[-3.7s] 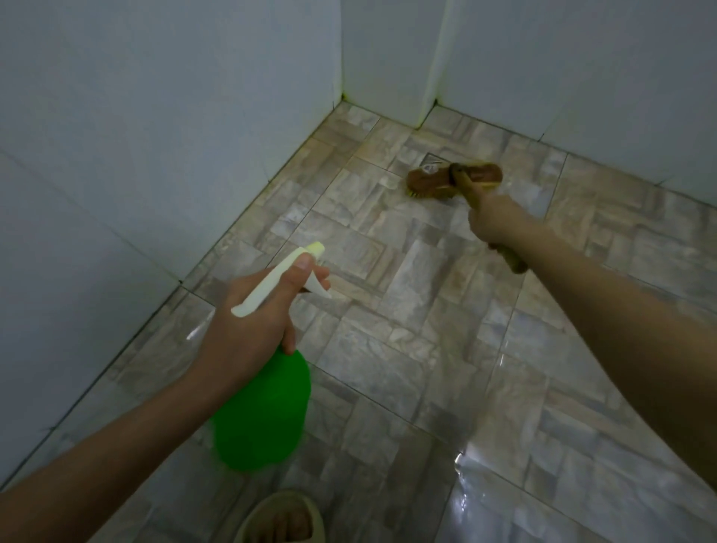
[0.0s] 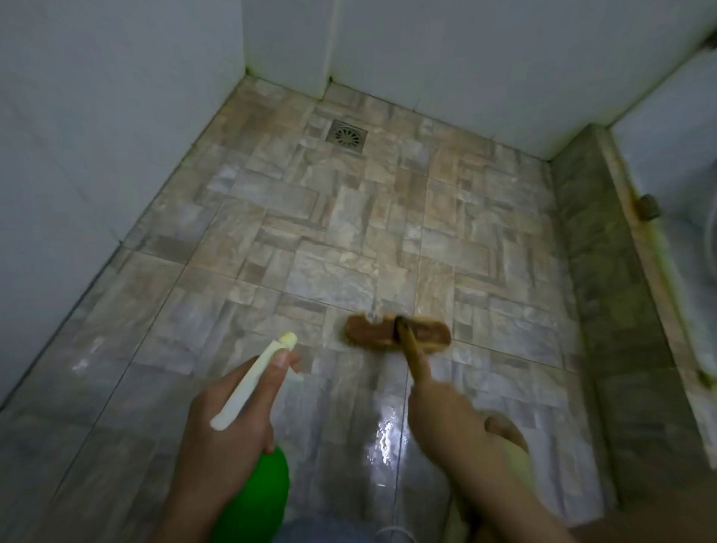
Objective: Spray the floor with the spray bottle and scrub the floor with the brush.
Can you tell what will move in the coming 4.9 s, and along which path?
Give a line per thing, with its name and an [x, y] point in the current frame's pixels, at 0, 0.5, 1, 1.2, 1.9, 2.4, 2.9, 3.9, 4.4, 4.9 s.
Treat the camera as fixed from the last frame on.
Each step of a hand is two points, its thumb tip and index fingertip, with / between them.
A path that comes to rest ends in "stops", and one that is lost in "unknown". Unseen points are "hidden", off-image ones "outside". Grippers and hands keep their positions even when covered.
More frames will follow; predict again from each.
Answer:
green spray bottle with white trigger: hidden [329, 416] [383, 389] [398, 378] [492, 319] [556, 290] [586, 254] [521, 217] [497, 205] [428, 222]
wooden scrub brush with handle: [406, 338] [439, 319] [469, 274] [477, 270] [515, 261] [545, 276] [551, 285] [558, 234] [518, 212] [469, 188]
right hand: [420, 385]/[418, 320] [445, 373]/[446, 306] [472, 304]/[471, 265] [495, 309]/[487, 275] [529, 292]/[516, 248] [551, 316]/[549, 269] [563, 320]/[557, 294] [566, 268]/[568, 232] [529, 247]/[524, 204] [487, 214]/[469, 184]

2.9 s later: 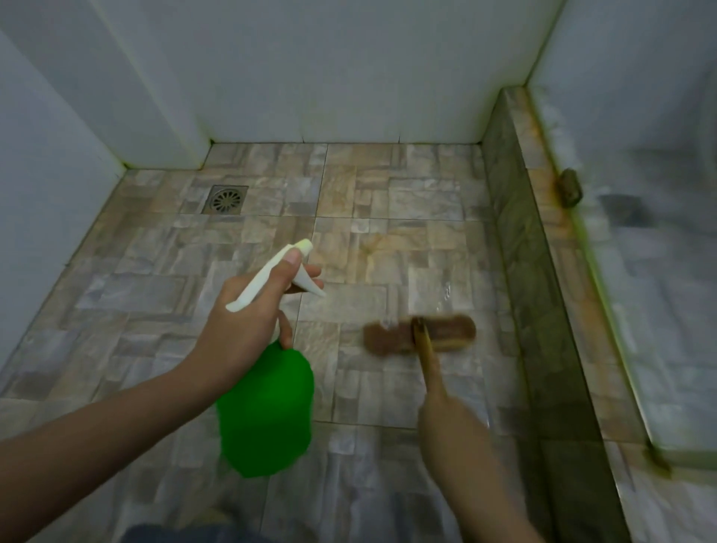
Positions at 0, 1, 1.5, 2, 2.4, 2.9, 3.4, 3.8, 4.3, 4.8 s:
green spray bottle with white trigger: [269, 386] [234, 325] [227, 305] [168, 341] [113, 341] [74, 338] [55, 347] [96, 338] [175, 326] [260, 320]
wooden scrub brush with handle: [422, 340] [445, 260] [376, 252] [323, 234] [285, 238] [245, 223] [211, 202] [311, 281] [386, 279] [423, 248]
left hand: [300, 240]/[329, 260] [264, 225]/[287, 235] [238, 189]/[269, 230] [170, 230]/[204, 257] [117, 231]/[134, 240] [68, 227]/[97, 231] [47, 230]/[80, 236] [97, 222]/[129, 238] [193, 224]/[221, 233] [306, 211]/[305, 252]
right hand: [437, 389]/[436, 349] [462, 301]/[454, 255] [403, 289]/[375, 243] [351, 258]/[323, 229] [316, 259]/[281, 232] [275, 240]/[242, 217] [240, 215]/[199, 193] [340, 314]/[327, 281] [412, 324]/[393, 277] [443, 281]/[420, 238]

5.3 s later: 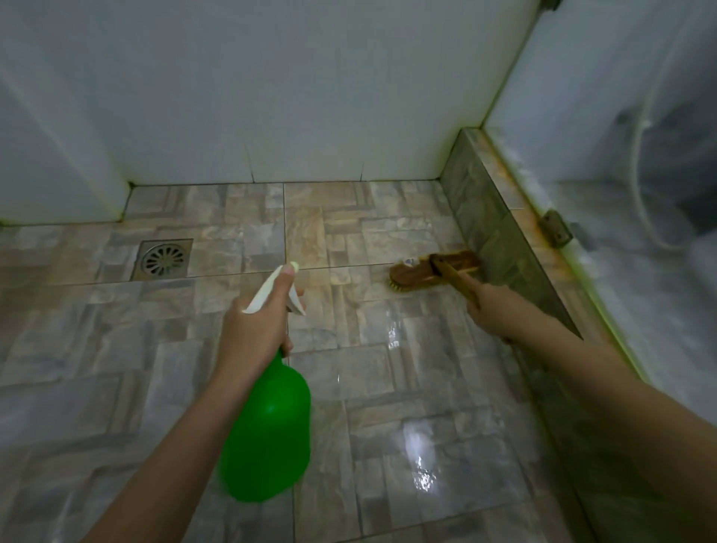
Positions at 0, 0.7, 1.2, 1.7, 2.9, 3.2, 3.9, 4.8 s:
green spray bottle with white trigger: [271, 405] [225, 384] [191, 391] [160, 407] [162, 469] [153, 486] [76, 515] outside
wooden scrub brush with handle: [446, 271] [397, 184] [330, 209] [313, 181] [346, 228] [342, 277] [275, 274] [182, 285]
left hand: [290, 258]/[312, 283] [235, 251]/[261, 276] [195, 260]/[228, 275] [164, 273]/[192, 280] [159, 315]/[210, 332] [162, 321]/[194, 327] [48, 342]/[97, 345] outside/[37, 339]
right hand: [469, 300]/[446, 261] [388, 210]/[391, 210] [342, 225]/[346, 224] [319, 206]/[316, 179] [377, 249]/[363, 225] [400, 286]/[369, 268] [313, 276]/[293, 269] [220, 293]/[226, 286]

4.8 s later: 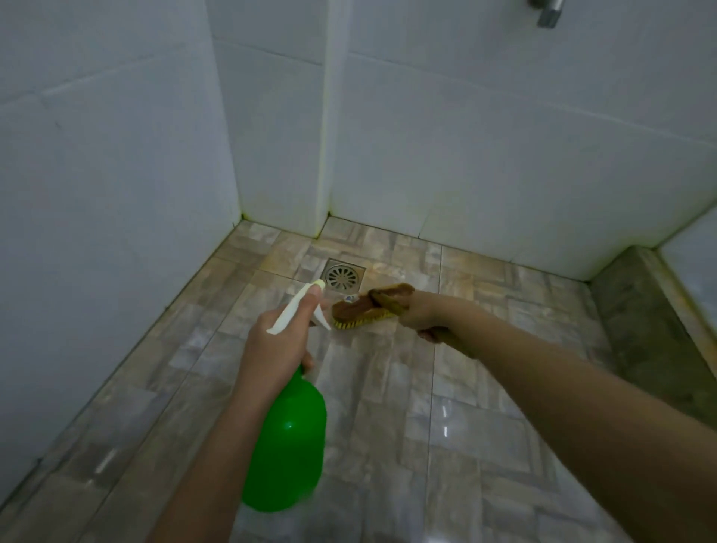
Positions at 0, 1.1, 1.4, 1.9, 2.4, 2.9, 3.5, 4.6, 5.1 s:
green spray bottle with white trigger: [289, 419] [391, 383] [393, 376] [388, 364] [383, 375] [378, 384] [356, 403] [286, 430] [198, 461]
wooden scrub brush with handle: [379, 303] [499, 301] [536, 269] [486, 264] [481, 251] [451, 284] [454, 283] [366, 308] [299, 311]
left hand: [319, 277]/[334, 310] [440, 269]/[449, 290] [422, 266]/[437, 288] [412, 257]/[422, 286] [403, 269]/[417, 294] [395, 274]/[416, 291] [380, 282]/[402, 295] [303, 290]/[323, 300] [206, 296]/[233, 312]
right hand: [411, 320]/[408, 316] [522, 323]/[518, 318] [527, 292]/[535, 285] [486, 295]/[490, 280] [481, 277]/[484, 254] [467, 307]/[454, 274] [493, 303]/[468, 284] [411, 336]/[375, 307] [335, 319]/[315, 312]

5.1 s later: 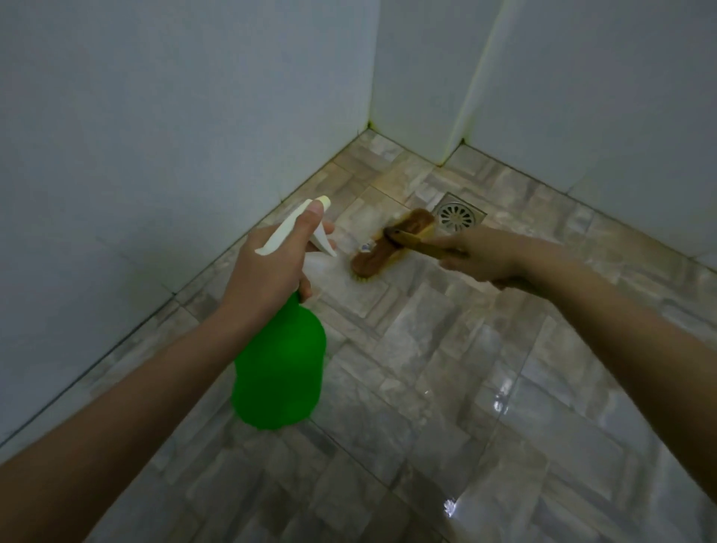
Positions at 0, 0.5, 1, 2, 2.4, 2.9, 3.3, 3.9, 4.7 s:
green spray bottle with white trigger: [283, 347] [233, 347] [226, 331] [262, 305] [269, 300] [277, 302] [267, 295] [251, 304] [249, 310]
wooden scrub brush with handle: [403, 240] [365, 220] [319, 196] [403, 173] [405, 171] [406, 187] [331, 176] [335, 172] [386, 171]
left hand: [323, 192]/[345, 218] [247, 183]/[275, 208] [242, 183]/[270, 200] [270, 176]/[297, 196] [277, 171]/[300, 181] [291, 176]/[317, 200] [273, 172]/[301, 184] [259, 169]/[291, 189] [261, 178]/[292, 192]
right hand: [439, 259]/[419, 245] [402, 234]/[381, 218] [360, 207]/[338, 194] [443, 172]/[421, 165] [444, 180]/[424, 172] [445, 192]/[425, 184] [377, 188]/[356, 172] [374, 181]/[352, 165] [418, 175]/[397, 166]

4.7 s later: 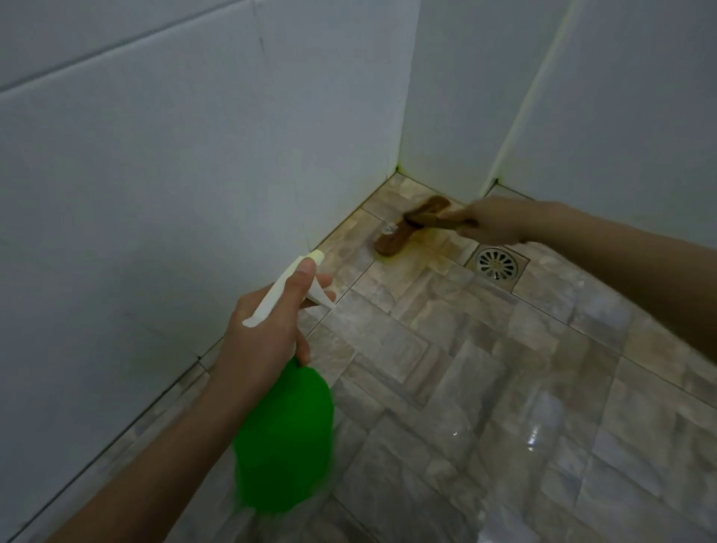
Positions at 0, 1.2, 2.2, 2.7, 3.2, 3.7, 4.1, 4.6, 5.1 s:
green spray bottle with white trigger: [289, 412] [321, 443] [385, 507] [386, 513] [423, 536] [466, 523] [496, 512] [560, 498] [595, 457]
wooden scrub brush with handle: [422, 222] [462, 251] [506, 328] [571, 350] [586, 348] [640, 336] [693, 368] outside outside
left hand: [303, 256]/[335, 268] [342, 277]/[370, 295] [444, 314]/[466, 341] [472, 340]/[485, 354] [537, 381]/[535, 398] [568, 366]/[574, 395] [594, 360]/[595, 382] [625, 329]/[681, 364] [643, 292]/[709, 326]
right hand: [458, 226]/[433, 215] [508, 264]/[484, 252] [537, 367]/[502, 314] [605, 399]/[573, 342] [621, 396]/[583, 337] [676, 379]/[638, 320] outside/[711, 371] outside outside

